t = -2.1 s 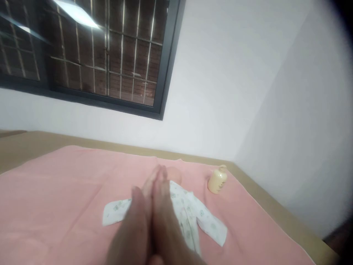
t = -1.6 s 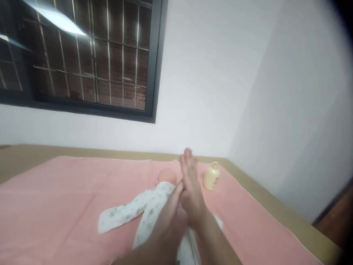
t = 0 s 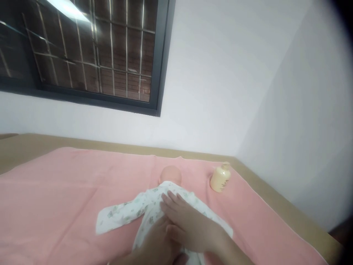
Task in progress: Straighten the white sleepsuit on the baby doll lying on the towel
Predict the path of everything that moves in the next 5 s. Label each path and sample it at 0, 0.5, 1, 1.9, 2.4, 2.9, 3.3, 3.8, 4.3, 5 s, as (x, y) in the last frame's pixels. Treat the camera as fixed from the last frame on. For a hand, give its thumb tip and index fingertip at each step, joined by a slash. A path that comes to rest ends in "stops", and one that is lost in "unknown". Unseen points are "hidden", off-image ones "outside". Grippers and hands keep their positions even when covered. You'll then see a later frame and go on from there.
white patterned sleepsuit: (153, 212) (154, 210) (156, 210) (156, 210) (172, 225) (171, 231) (169, 234) (168, 228) (167, 225) (167, 230)
left hand: (187, 253)/(195, 230) (190, 255)/(188, 231) (189, 256)/(188, 234) (186, 256)/(192, 235) (159, 208)/(157, 190) (143, 204)/(143, 203) (135, 205)/(130, 212) (170, 184)/(162, 189) (166, 182)/(160, 188) (168, 185)/(164, 192)
right hand: (168, 227)/(160, 203) (173, 209)/(160, 206) (177, 207)/(166, 200) (171, 204)/(163, 190) (190, 200)/(194, 184) (203, 210)/(197, 208) (208, 213)/(201, 208) (179, 188)/(180, 194) (181, 192)/(181, 198) (175, 189)/(178, 195)

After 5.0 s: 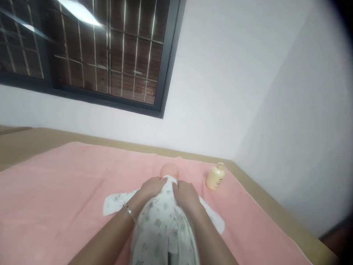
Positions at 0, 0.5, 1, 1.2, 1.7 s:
white patterned sleepsuit: (165, 213) (168, 214) (169, 221) (168, 226) (169, 233)

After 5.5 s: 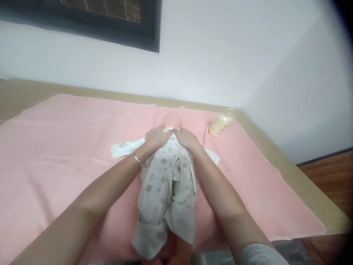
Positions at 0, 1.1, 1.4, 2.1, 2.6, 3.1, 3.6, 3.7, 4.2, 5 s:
white patterned sleepsuit: (169, 166) (168, 159) (168, 160) (168, 160) (168, 160) (167, 158) (167, 157) (167, 157) (166, 153) (166, 154)
left hand: (174, 129)/(165, 131) (165, 133)/(163, 137) (168, 132)/(164, 138) (167, 137)/(164, 137) (167, 136)/(163, 137) (167, 132)/(163, 136) (169, 130)/(163, 135) (170, 129)/(163, 135) (168, 126)/(161, 132) (167, 126)/(161, 131)
right hand: (175, 127)/(179, 132) (173, 129)/(176, 139) (171, 130)/(174, 140) (172, 130)/(173, 138) (172, 128)/(174, 139) (170, 131)/(175, 139) (170, 131)/(175, 138) (172, 129)/(177, 138) (172, 126)/(175, 134) (171, 126)/(174, 133)

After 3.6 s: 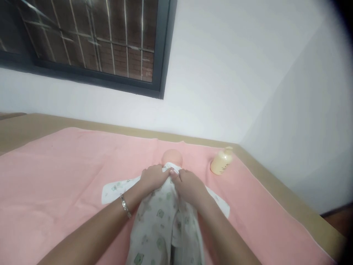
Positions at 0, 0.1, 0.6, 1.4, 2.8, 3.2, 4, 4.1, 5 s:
right hand: (173, 171)/(177, 178) (175, 168)/(180, 178) (174, 164)/(177, 172) (173, 164)/(176, 171) (174, 169)/(177, 177) (178, 165)/(176, 175) (171, 179)/(172, 181) (172, 172)/(173, 176) (173, 170)/(173, 177)

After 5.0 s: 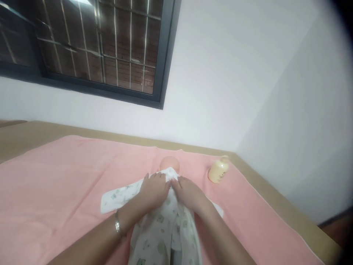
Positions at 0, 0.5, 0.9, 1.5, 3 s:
left hand: (169, 180)/(168, 183) (167, 179)/(162, 182) (170, 176)/(165, 179) stops
right hand: (173, 178)/(173, 185) (175, 174)/(177, 181) (174, 173)/(177, 178) stops

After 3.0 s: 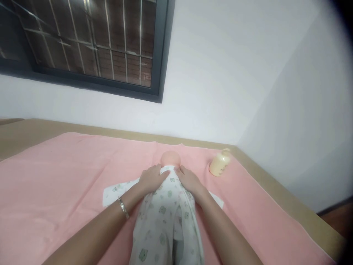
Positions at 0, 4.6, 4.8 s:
white patterned sleepsuit: (169, 204) (162, 204) (160, 200)
left hand: (169, 170)/(164, 172) (194, 228)/(196, 227) (194, 227)/(195, 222)
right hand: (176, 167)/(177, 171) (162, 185)/(159, 172) (161, 185)/(158, 171)

